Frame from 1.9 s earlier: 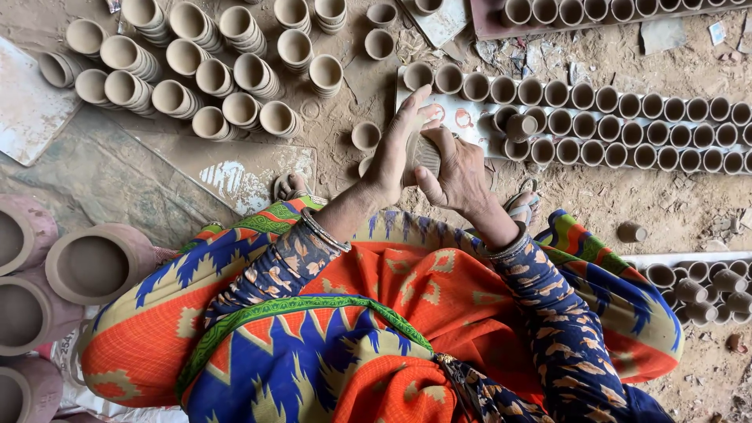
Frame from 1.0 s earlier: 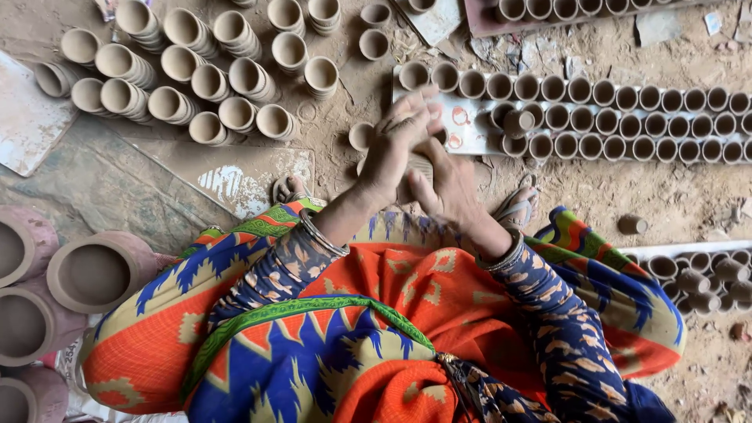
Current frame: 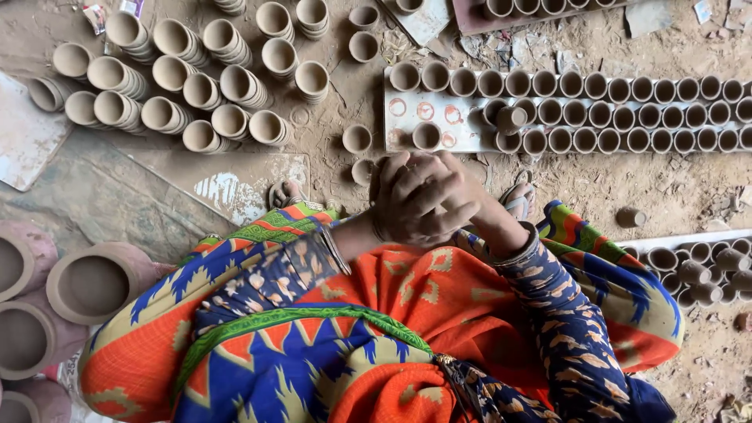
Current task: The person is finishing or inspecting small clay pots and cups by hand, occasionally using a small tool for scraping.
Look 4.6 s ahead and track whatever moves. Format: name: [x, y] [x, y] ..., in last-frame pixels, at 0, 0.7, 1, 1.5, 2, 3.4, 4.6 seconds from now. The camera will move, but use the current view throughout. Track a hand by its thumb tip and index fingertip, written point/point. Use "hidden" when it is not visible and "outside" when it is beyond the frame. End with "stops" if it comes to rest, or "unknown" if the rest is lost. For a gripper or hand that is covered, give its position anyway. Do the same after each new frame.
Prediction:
small ribbed clay cup: hidden hidden hidden hidden [441, 157] [430, 90] [451, 131]
flat beige scraping sheet: hidden hidden hidden hidden [397, 150] hidden [367, 89]
left hand: [466, 221]/[475, 204] [433, 139]/[445, 111] [436, 147]/[450, 125] [467, 194]/[480, 168] [398, 110]/[406, 119] [318, 79]/[330, 48] [365, 99]/[371, 69]
right hand: [418, 171]/[411, 151] [422, 165]/[413, 150] [421, 159]/[418, 150] [417, 167]/[423, 157] [446, 148]/[412, 154] [414, 123]/[409, 89] [467, 85]/[428, 111]

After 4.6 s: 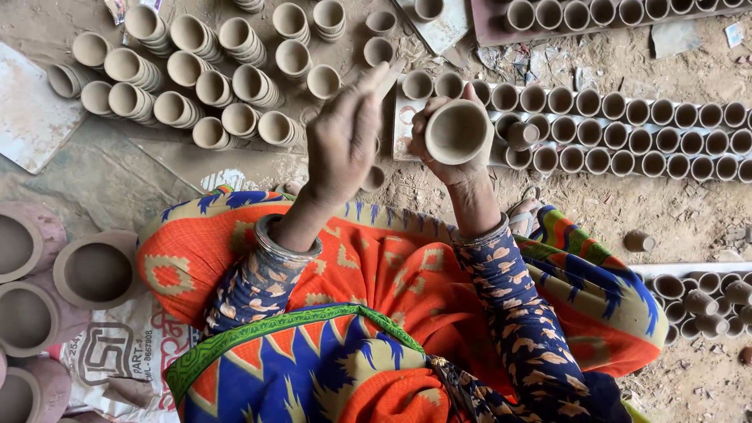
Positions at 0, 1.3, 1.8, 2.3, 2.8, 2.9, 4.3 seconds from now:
small ribbed clay cup: [457, 133] [449, 140] [475, 144] [447, 133] [465, 143] [477, 136] [456, 134]
flat beige scraping sheet: [374, 85] [411, 156] [414, 155] [417, 154] [420, 153] [413, 149] [341, 104]
left hand: [371, 94]/[379, 65] [444, 169]/[449, 143] [463, 172]/[476, 153] [450, 156]/[457, 139] [457, 167]/[464, 151] [465, 170]/[477, 155] [331, 106]/[342, 80]
right hand: [475, 87]/[434, 111] [464, 111]/[442, 122] [507, 127]/[476, 113] [462, 106]/[445, 113] [487, 114]/[463, 118] [506, 116]/[475, 113] [469, 99]/[429, 119]

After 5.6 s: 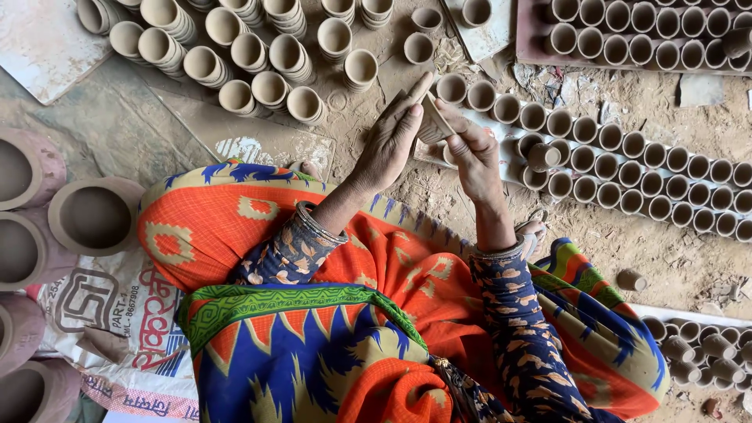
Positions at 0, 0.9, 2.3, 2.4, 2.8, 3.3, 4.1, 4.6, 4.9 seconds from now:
small ribbed clay cup: [434, 122] hidden hidden hidden [441, 141] [460, 141] [453, 141] [448, 142] [456, 140]
flat beige scraping sheet: [410, 96] [404, 118] [406, 115] [403, 102] [432, 107] [433, 115] [417, 121] [446, 106] [407, 117]
left hand: [417, 108]/[428, 75] [448, 153]/[454, 114] [457, 154]/[468, 113] [455, 146]/[464, 104] [428, 106]/[446, 89] [427, 109]/[450, 98] [469, 170]/[482, 128] [425, 95]/[453, 76] [442, 121]/[454, 76]
right hand: [449, 137]/[438, 119] [443, 142]/[442, 127] [447, 151]/[452, 139] [441, 151]/[444, 147] [436, 168]/[441, 138] [449, 172]/[457, 146] [444, 160]/[447, 144] [442, 171]/[447, 140] [450, 168]/[453, 145]

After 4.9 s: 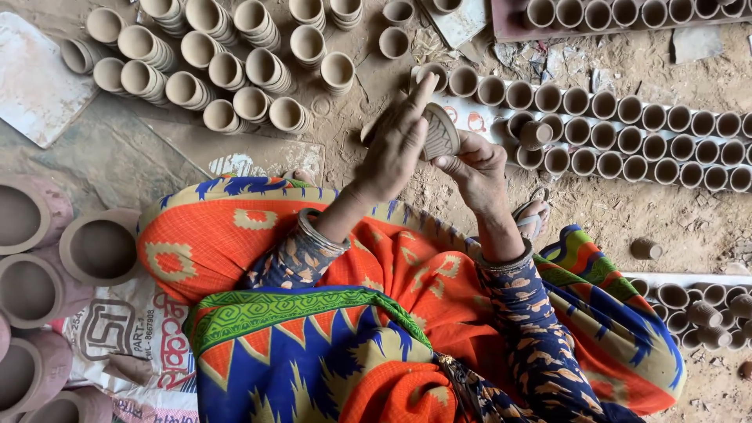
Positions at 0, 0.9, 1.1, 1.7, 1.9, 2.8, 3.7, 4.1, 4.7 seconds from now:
small ribbed clay cup: [438, 133] [435, 145] [433, 138] [433, 136] [436, 134] [449, 127] [447, 123] [450, 127] [461, 120]
flat beige scraping sheet: [383, 118] [420, 112] [424, 106] [380, 110] [401, 108] [396, 114] [417, 94] [389, 109] [394, 109]
left hand: [417, 117]/[425, 71] [405, 101]/[428, 75] [402, 98]/[431, 79] [431, 117]/[430, 68] [454, 152]/[452, 102] [440, 127]/[434, 80] [396, 101]/[421, 64] [432, 142]/[442, 95] [446, 135]/[450, 96]
right hand: [435, 161]/[436, 138] [454, 153]/[452, 142] [430, 169]/[433, 134] [423, 160]/[426, 141] [451, 145]/[455, 129] [437, 147]/[440, 132] [445, 153]/[445, 128] [441, 156]/[443, 136] [446, 144]/[450, 130]

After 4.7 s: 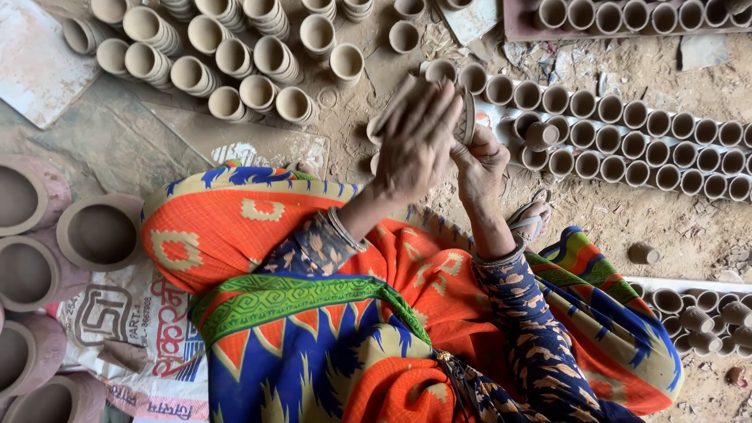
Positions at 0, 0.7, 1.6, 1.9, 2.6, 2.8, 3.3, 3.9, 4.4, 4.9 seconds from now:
small ribbed clay cup: [463, 118] [449, 132] [444, 130] [432, 137] [449, 137] [440, 139] [441, 131] [442, 122] [423, 134] [402, 148]
flat beige scraping sheet: [396, 105] [423, 102] [389, 93] [418, 92] [393, 104] [385, 101] [403, 123] [427, 89] [387, 102] [418, 101]
left hand: [448, 132]/[453, 92] [401, 98]/[424, 87] [443, 118]/[445, 69] [442, 105]/[449, 64] [442, 125]/[448, 81] [435, 121]/[441, 73] [450, 158]/[458, 117] [410, 103]/[432, 73] [443, 130]/[450, 88] [385, 89]/[429, 105]
right hand: [447, 141]/[452, 127] [482, 131]/[468, 116] [433, 155]/[436, 144] [426, 156]/[427, 139] [433, 147]/[436, 134] [426, 161]/[429, 144] [444, 147]/[448, 132] [440, 147]/[443, 129] [432, 157]/[436, 146] [426, 161]/[410, 163]

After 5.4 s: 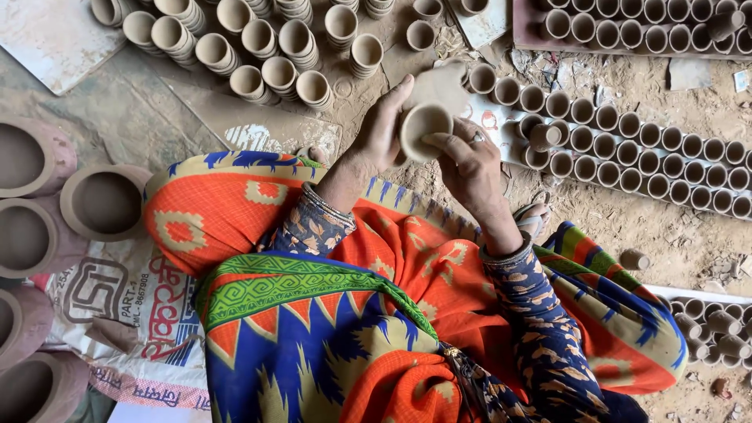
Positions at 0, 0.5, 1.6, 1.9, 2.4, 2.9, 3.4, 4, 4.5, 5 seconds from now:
small ribbed clay cup: [427, 132] [434, 65] outside outside outside outside outside hidden hidden hidden
flat beige scraping sheet: [438, 88] [230, 45] [109, 145] [134, 144] [187, 113] [309, 120] [367, 124] [453, 137] [463, 130] [450, 133]
left hand: [404, 76]/[440, 84] [192, 28]/[230, 8] [6, 149]/[98, 111] [43, 149]/[130, 117] [103, 112]/[184, 87] [240, 110]/[301, 90] [324, 109]/[356, 91] [426, 116]/[452, 119] [440, 111]/[460, 115] [429, 114]/[447, 118]
right hand: [435, 149]/[429, 135] [428, 94]/[433, 80] [324, 4]/outside [323, 7]/outside [363, 37]/[370, 11] [458, 119]/[472, 105] [445, 132]/[458, 120] [500, 182]/[507, 184] [501, 175]/[509, 171] [550, 159]/[584, 158]

